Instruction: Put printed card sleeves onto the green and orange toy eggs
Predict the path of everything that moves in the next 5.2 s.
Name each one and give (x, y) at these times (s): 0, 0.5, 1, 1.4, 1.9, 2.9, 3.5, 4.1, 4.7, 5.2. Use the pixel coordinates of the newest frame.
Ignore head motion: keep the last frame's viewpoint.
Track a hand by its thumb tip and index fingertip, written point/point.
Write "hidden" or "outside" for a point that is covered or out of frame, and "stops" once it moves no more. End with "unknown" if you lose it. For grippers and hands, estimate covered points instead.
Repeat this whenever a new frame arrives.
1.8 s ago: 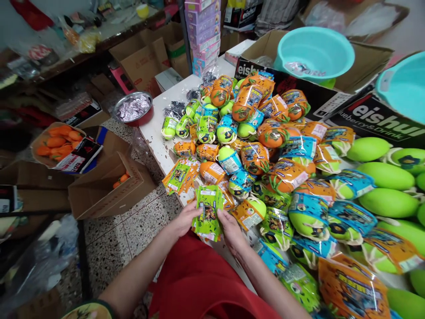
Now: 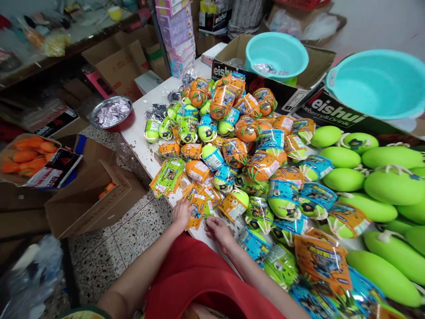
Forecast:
orange printed sleeve: (195, 213) (190, 210) (202, 219) (229, 229) (273, 231) (297, 212) (335, 223) (305, 233) (289, 231) (288, 251)
green toy egg: hidden outside outside outside outside (423, 240) (327, 249) (264, 242) (260, 245) (260, 261)
left hand: (193, 207)/(191, 207) (188, 200)/(188, 199) (201, 204)/(199, 209) (223, 205)/(218, 211) (265, 205)/(258, 214) (292, 202)/(287, 193) (357, 217)/(346, 214) (341, 236)/(328, 238) (311, 237)/(296, 223) (306, 276)/(296, 245)
right hand: (206, 219)/(208, 221) (207, 221)/(208, 222) (209, 212)/(212, 219) (236, 214)/(232, 217) (286, 225)/(280, 234) outside outside/(401, 265) (327, 269)/(292, 241) (312, 275)/(284, 238) (320, 288)/(286, 245)

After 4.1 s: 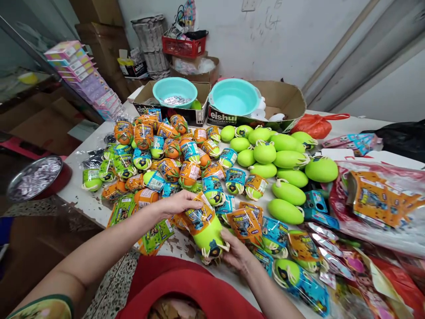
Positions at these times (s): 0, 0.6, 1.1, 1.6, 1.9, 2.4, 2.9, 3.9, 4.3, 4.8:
orange printed sleeve: (199, 214) (199, 218) (202, 233) (198, 241) (196, 248) (218, 207) (232, 179) stops
green toy egg: (208, 234) (200, 239) (199, 253) (200, 251) (197, 246) (217, 209) (232, 183) stops
blue printed sleeve: hidden hidden hidden hidden hidden hidden hidden (199, 221) (189, 224) (222, 221)
green printed sleeve: hidden hidden hidden hidden (152, 227) (152, 231) (147, 230) (162, 223) (156, 229) (156, 229)
left hand: (206, 207)/(208, 211) (193, 217)/(198, 210) (195, 246)/(201, 226) (189, 260)/(192, 241) (188, 263)/(193, 244) (149, 225)/(143, 227) (146, 222)/(145, 224) (164, 217)/(162, 219) (186, 217)/(187, 220) (204, 207)/(202, 204)
right hand: (217, 232)/(205, 224) (206, 243)/(197, 225) (205, 249)/(197, 229) (201, 250)/(196, 232) (196, 262)/(193, 244) unknown

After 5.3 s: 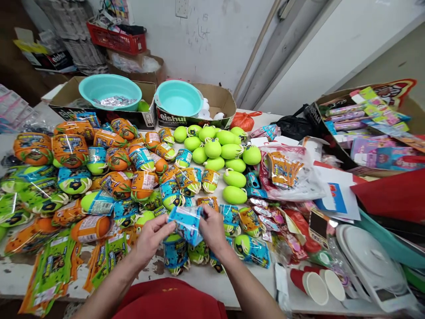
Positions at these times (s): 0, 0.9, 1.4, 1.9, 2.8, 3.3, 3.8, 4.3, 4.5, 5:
blue printed sleeve: (185, 223) (159, 208) (135, 236) (110, 260) (115, 280) (122, 288) (230, 191) (222, 194) (220, 195) (219, 187)
green toy egg: (234, 195) (235, 184) (177, 239) (150, 257) (136, 287) (136, 278) (230, 189) (223, 195) (221, 196) (220, 188)
green printed sleeve: (110, 257) (110, 257) (110, 257) (110, 257) (110, 257) (110, 257) (110, 266) (112, 261) (117, 253) (152, 235)
left hand: (174, 221)/(176, 226) (157, 210)/(163, 206) (150, 219)/(156, 219) (149, 222)/(149, 229) (143, 281)/(157, 252) (144, 293)/(156, 268) (108, 258)/(103, 268) (100, 251)/(105, 258) (111, 247)/(115, 253) (142, 230)/(142, 241)
right hand: (195, 216)/(193, 217) (232, 194)/(241, 176) (193, 228)/(173, 235) (162, 254)/(154, 236) (157, 270)/(151, 249) (158, 282)/(153, 267) (233, 196)/(239, 195) (223, 193)/(227, 191) (222, 192)/(231, 184) (165, 229)/(170, 232)

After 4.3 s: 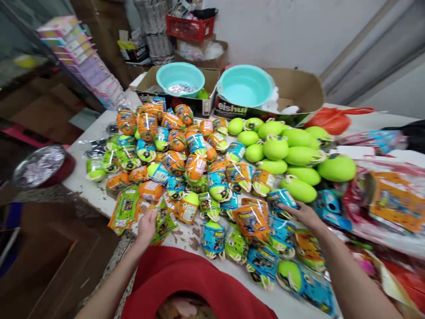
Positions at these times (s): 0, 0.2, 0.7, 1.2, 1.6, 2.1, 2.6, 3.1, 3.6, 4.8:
blue printed sleeve: (282, 203) (282, 203) (294, 193) stops
green toy egg: (282, 205) (282, 205) (297, 194) stops
green printed sleeve: (163, 222) (171, 218) (205, 217) (220, 215) (208, 204) (223, 205) (212, 209) (206, 215) (205, 218) (296, 200)
green toy egg: (299, 189) (299, 189) (299, 189) (299, 189) (295, 187) (289, 208) (225, 235) (211, 236) (206, 238) (296, 203)
left hand: (156, 211)/(157, 218) (167, 212)/(168, 218) (194, 208)/(192, 218) (214, 203)/(218, 202) (204, 197)/(205, 194) (216, 198)/(218, 197) (213, 207)/(217, 204) (212, 209)/(213, 212) (198, 225)/(203, 215) (153, 211)/(153, 211)
right hand: (280, 202)/(284, 202) (280, 200)/(294, 195) (214, 216)/(218, 221) (246, 204)/(243, 202) (297, 195)/(297, 179) (279, 217)/(287, 200) (238, 226)/(221, 218) (214, 249)/(210, 213) (210, 250)/(209, 216) (286, 208)/(298, 205)

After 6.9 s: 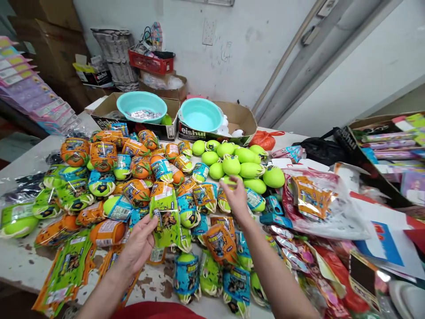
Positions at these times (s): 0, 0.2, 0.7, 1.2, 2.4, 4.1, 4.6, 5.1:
green printed sleeve: (165, 220) (164, 219) (169, 214) (168, 224) (165, 246) (224, 224) (238, 216) (240, 214)
green toy egg: (231, 165) (229, 164) (211, 213) (192, 235) (175, 263) (225, 228) (240, 220) (242, 218)
orange printed sleeve: hidden hidden hidden (108, 291) (108, 291) (108, 291) (114, 274) (101, 286)
left hand: (160, 219)/(159, 215) (159, 218)/(155, 214) (166, 210)/(165, 209) (166, 223)/(169, 216) (158, 230)/(162, 222) (146, 257)/(153, 248) (119, 274)/(114, 274) (106, 269)/(109, 267)
right hand: (219, 184)/(227, 180) (221, 165)/(239, 158) (213, 223)/(208, 192) (198, 229)/(190, 222) (178, 266)/(170, 242) (224, 243)/(224, 234) (237, 218)/(242, 216) unknown

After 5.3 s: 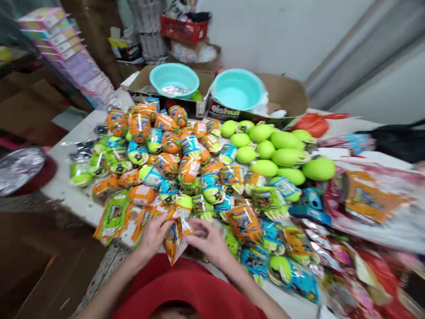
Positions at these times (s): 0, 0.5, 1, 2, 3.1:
orange printed sleeve: (175, 235) (244, 209) (326, 146) (254, 150) (207, 199)
green toy egg: (290, 158) (290, 158) (290, 158) (259, 193) (202, 228)
left hand: (170, 218)/(172, 221) (210, 202)/(213, 199) (222, 187)/(226, 180) (209, 181)/(212, 182) (193, 218)/(198, 207)
right hand: (190, 235)/(195, 220) (224, 215)/(223, 222) (251, 193)/(249, 188) (270, 197)/(263, 177) (204, 238)/(203, 211)

